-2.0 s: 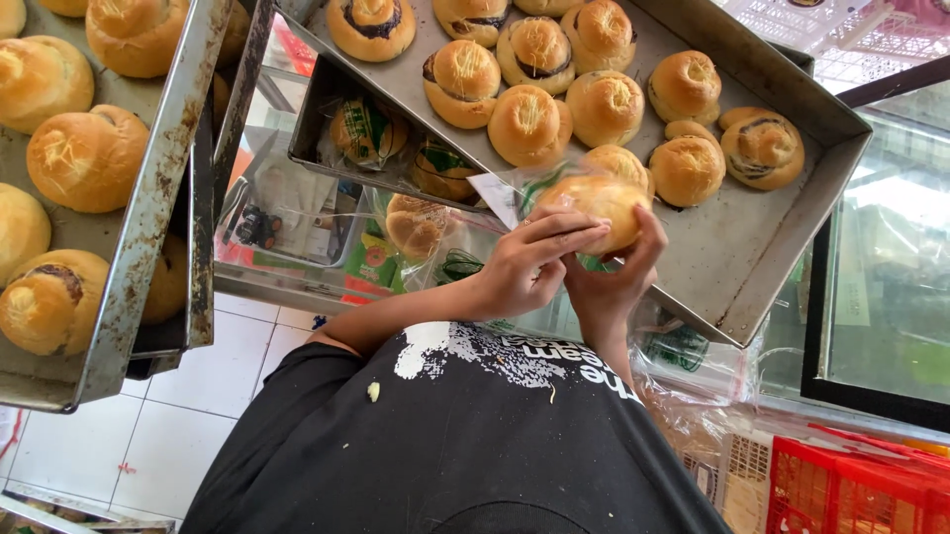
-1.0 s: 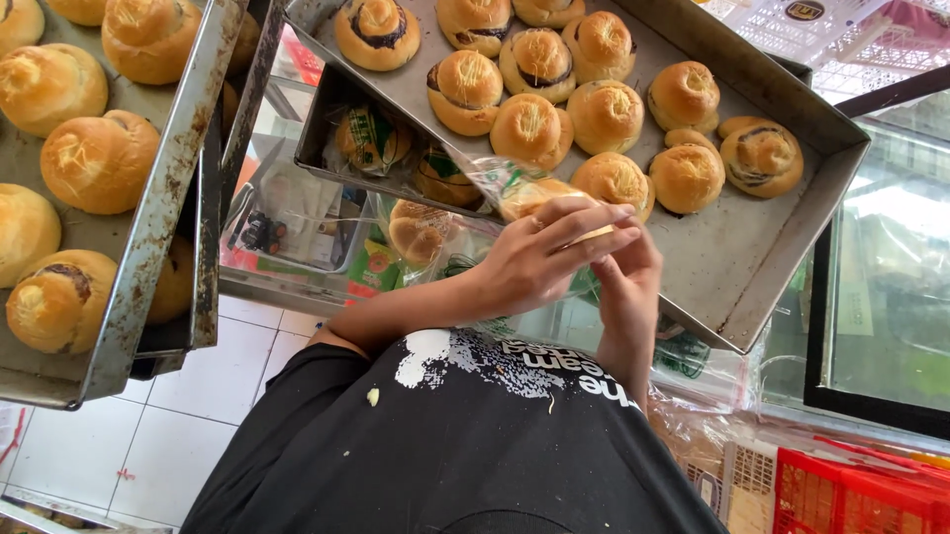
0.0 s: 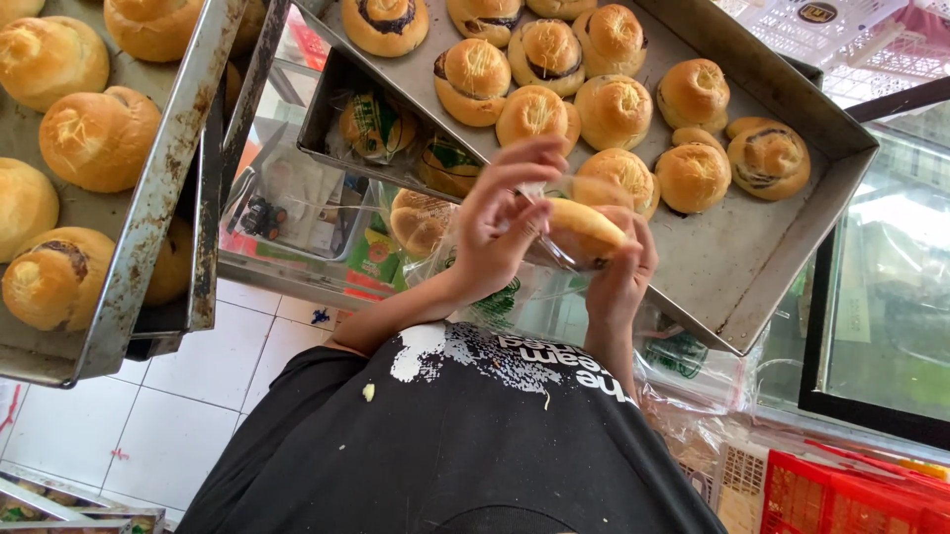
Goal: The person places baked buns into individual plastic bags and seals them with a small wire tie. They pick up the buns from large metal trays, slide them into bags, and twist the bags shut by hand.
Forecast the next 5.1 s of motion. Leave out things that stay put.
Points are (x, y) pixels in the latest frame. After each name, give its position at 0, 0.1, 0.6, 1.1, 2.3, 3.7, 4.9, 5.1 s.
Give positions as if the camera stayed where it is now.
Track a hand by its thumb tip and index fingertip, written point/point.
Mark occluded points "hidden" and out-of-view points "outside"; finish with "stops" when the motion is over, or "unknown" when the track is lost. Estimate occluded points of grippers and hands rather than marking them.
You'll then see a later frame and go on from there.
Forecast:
golden swirl bun: (582, 233) (584, 237) (604, 262) (556, 257) (570, 267) (539, 262) (560, 298) (560, 290)
clear plastic bag with green logo: (573, 233) (580, 239) (613, 256) (559, 257) (574, 254) (545, 253) (567, 287) (567, 282)
left hand: (544, 201)/(544, 171) (558, 218)/(565, 191) (593, 299)/(615, 274) (549, 264)/(550, 192) (547, 210)/(568, 201) (527, 195)/(545, 182) (541, 227)/(568, 197) (537, 216)/(566, 193)
right hand: (639, 250)/(600, 216) (638, 239)/(606, 221) (669, 241)/(620, 236) (627, 257)/(605, 234) (653, 230)/(672, 247) (803, 286)/(786, 297) (641, 309)/(643, 267) (629, 314)/(629, 272)

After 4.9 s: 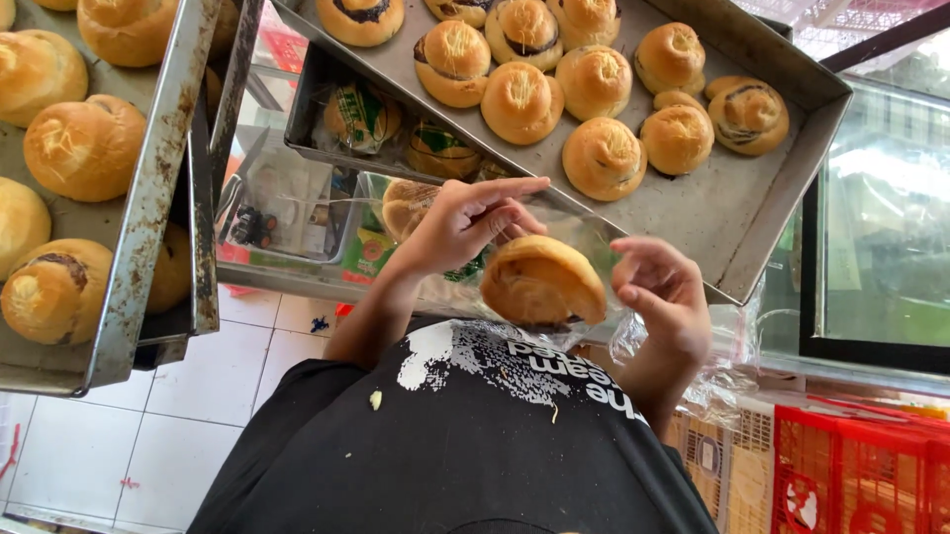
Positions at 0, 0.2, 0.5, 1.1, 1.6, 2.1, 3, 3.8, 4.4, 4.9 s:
golden swirl bun: (543, 282) (545, 274) (556, 278) (593, 279) (597, 308) (680, 218) (677, 208) stops
clear plastic bag with green logo: (549, 270) (551, 265) (559, 267) (598, 273) (602, 300) (683, 218) (681, 206) stops
clear plastic bag with green logo: hidden hidden hidden hidden hidden (485, 270) (492, 234) (597, 174) (578, 174) (576, 219)
left hand: (519, 211)/(542, 177) (514, 201)/(541, 173) (530, 195)/(561, 174) (547, 194)/(551, 210) (565, 250)/(588, 241) (469, 310)/(492, 279) (480, 214)/(485, 204) (532, 262)/(543, 180) (505, 199)/(480, 207) (553, 262)/(555, 230)
right hand: (629, 285)/(628, 241) (618, 291)/(615, 248) (629, 269)/(627, 234) (706, 279)/(699, 289) (680, 277)/(678, 260) (759, 264)/(741, 256) (585, 371)/(563, 341) (645, 224)/(655, 216) (608, 220)/(649, 204) (560, 239)/(573, 230)

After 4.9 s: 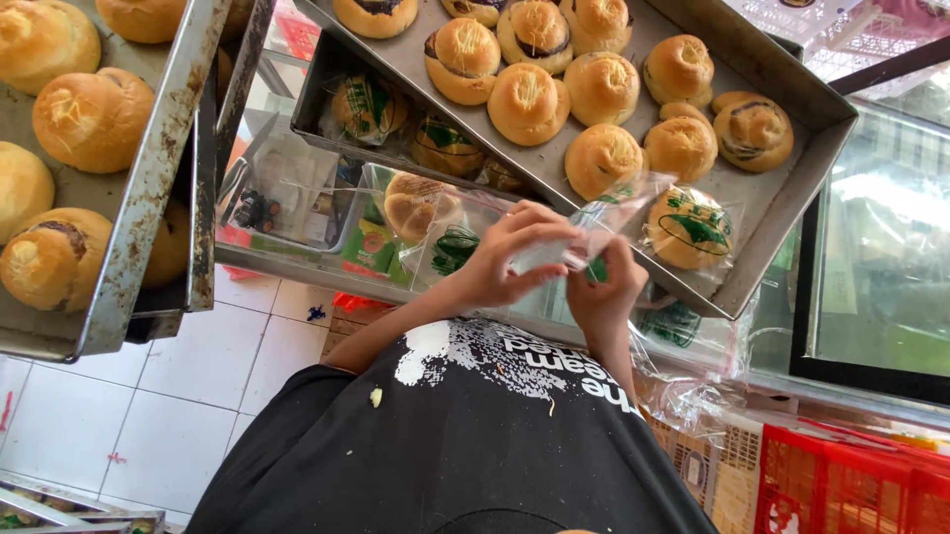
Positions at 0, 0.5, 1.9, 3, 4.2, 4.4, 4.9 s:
golden swirl bun with chocolate: (604, 162) (604, 162) (637, 178) (616, 162) (589, 188) (577, 172) (550, 186)
clear plastic bag with green logo: (591, 230) (569, 234) (529, 241) (535, 221) (571, 155) (559, 149) (534, 180)
left hand: (566, 271)/(571, 240) (528, 226)/(517, 229) (485, 211)/(476, 227) (467, 203)/(487, 171) (539, 219)/(558, 181) (553, 233)/(581, 197) (540, 243)/(587, 204)
right hand: (572, 249)/(586, 241) (582, 242)/(583, 239) (663, 180)/(681, 173) (658, 158)/(664, 145) (599, 246)/(628, 209) (572, 235)/(608, 207) (570, 233)/(574, 221)

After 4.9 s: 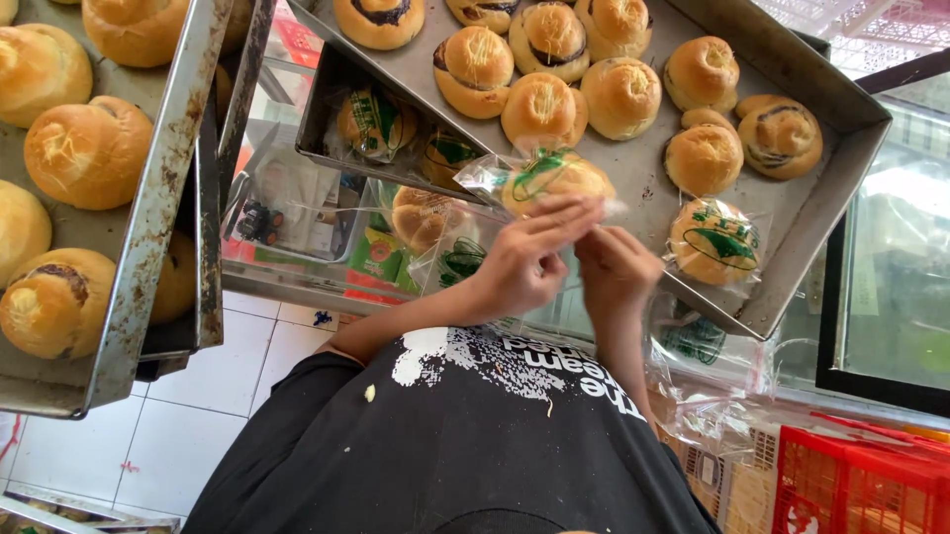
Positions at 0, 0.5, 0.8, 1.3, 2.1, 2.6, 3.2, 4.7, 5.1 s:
golden swirl bun with chocolate: (558, 188) (568, 220) (547, 238) (577, 258) (550, 272) (583, 263) (559, 268) (507, 243) (524, 252)
clear plastic bag with green logo: (542, 182) (561, 214) (538, 231) (571, 258) (550, 266) (588, 248) (565, 254) (509, 240) (529, 245)
left hand: (549, 245)/(596, 206) (512, 236)/(556, 185) (510, 265)/(571, 222) (542, 287)/(561, 181) (529, 223)/(531, 242) (537, 237)/(563, 213) (532, 219)/(551, 213) (467, 176)/(496, 170) (483, 180)/(511, 169)
right hand: (579, 235)/(583, 223) (598, 245)/(658, 229) (590, 235)/(588, 216) (646, 242)/(629, 243) (624, 271)/(580, 244) (678, 246)/(649, 245) (657, 232)/(663, 232) (844, 241)/(831, 227) (588, 243)/(606, 197)

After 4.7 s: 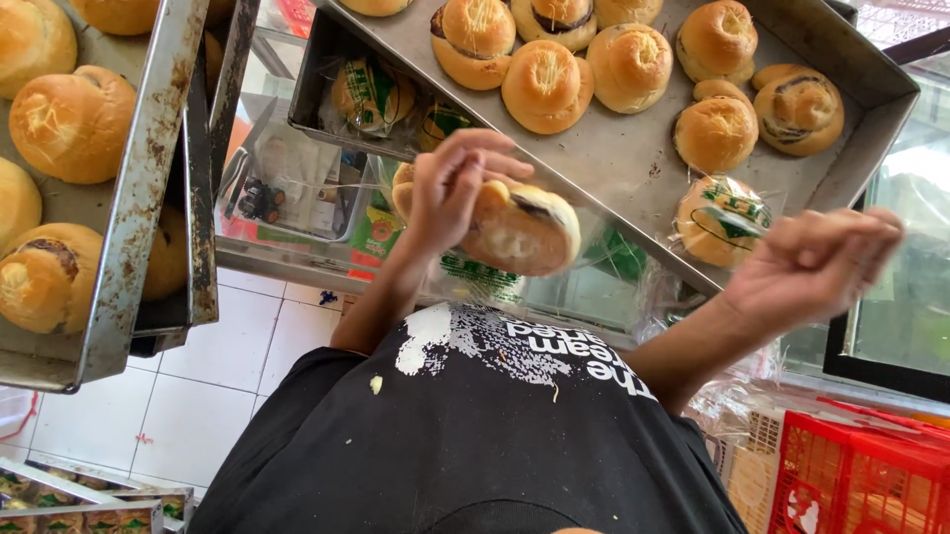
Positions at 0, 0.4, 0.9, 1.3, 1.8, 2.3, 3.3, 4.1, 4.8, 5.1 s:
golden swirl bun with chocolate: (518, 228) (538, 239) (550, 233) (549, 263) (558, 221) (661, 151) (622, 159) stops
clear plastic bag with green logo: (521, 225) (543, 232) (559, 223) (556, 252) (562, 216) (663, 148) (627, 157) stops
left hand: (478, 158)/(509, 152) (495, 162)/(525, 151) (496, 157)/(526, 148) (479, 186)/(489, 200) (523, 192)/(541, 170) (579, 161)/(586, 162) (471, 292)/(496, 270) (494, 256)/(492, 253) (501, 263)/(505, 219) (487, 237)/(510, 217)
right hand: (877, 232)/(863, 217) (604, 230)/(624, 182) (656, 212)/(656, 193) (668, 240)/(659, 255) (638, 225)/(644, 203) (687, 208)/(686, 209) (843, 388)/(862, 399) (598, 266)/(612, 234) (522, 240)/(524, 212) (539, 227)/(541, 210)

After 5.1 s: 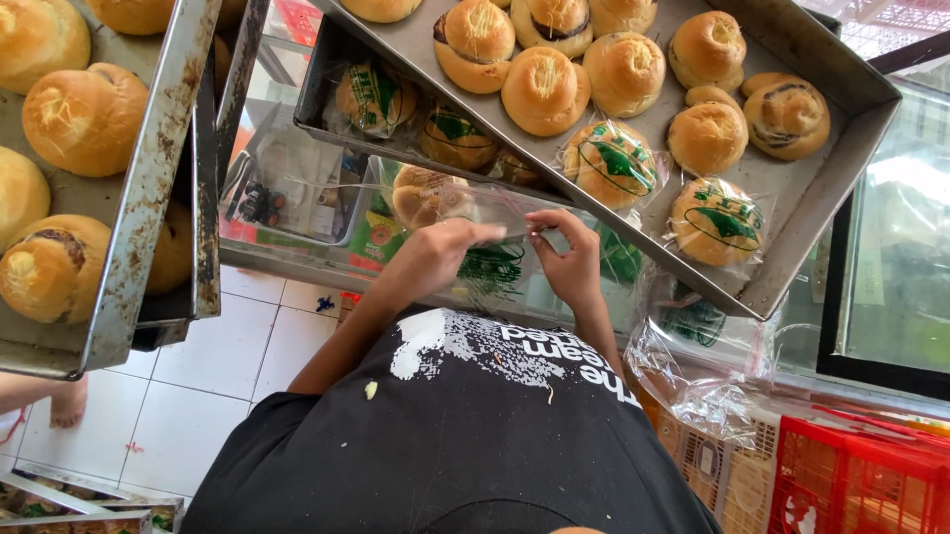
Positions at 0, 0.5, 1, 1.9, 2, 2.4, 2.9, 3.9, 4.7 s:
clear plastic bag with green logo: (496, 260) (492, 260) (496, 263) (522, 268) (531, 245) (584, 197) (556, 209) (518, 245) (533, 176)
left hand: (477, 245)/(499, 225) (489, 272)/(495, 231) (477, 260)/(493, 252) (501, 246)/(510, 233) (490, 225)/(499, 216) (539, 302)/(558, 265) (529, 256)/(516, 242) (494, 218)/(490, 217) (461, 174)/(487, 156)
right hand: (529, 234)/(530, 218) (535, 238)/(542, 221) (530, 251)/(554, 215) (564, 273)/(574, 256) (556, 283)/(569, 251) (599, 237)/(611, 231) (553, 263)/(606, 216) (550, 256)/(543, 233) (744, 152)/(764, 151)

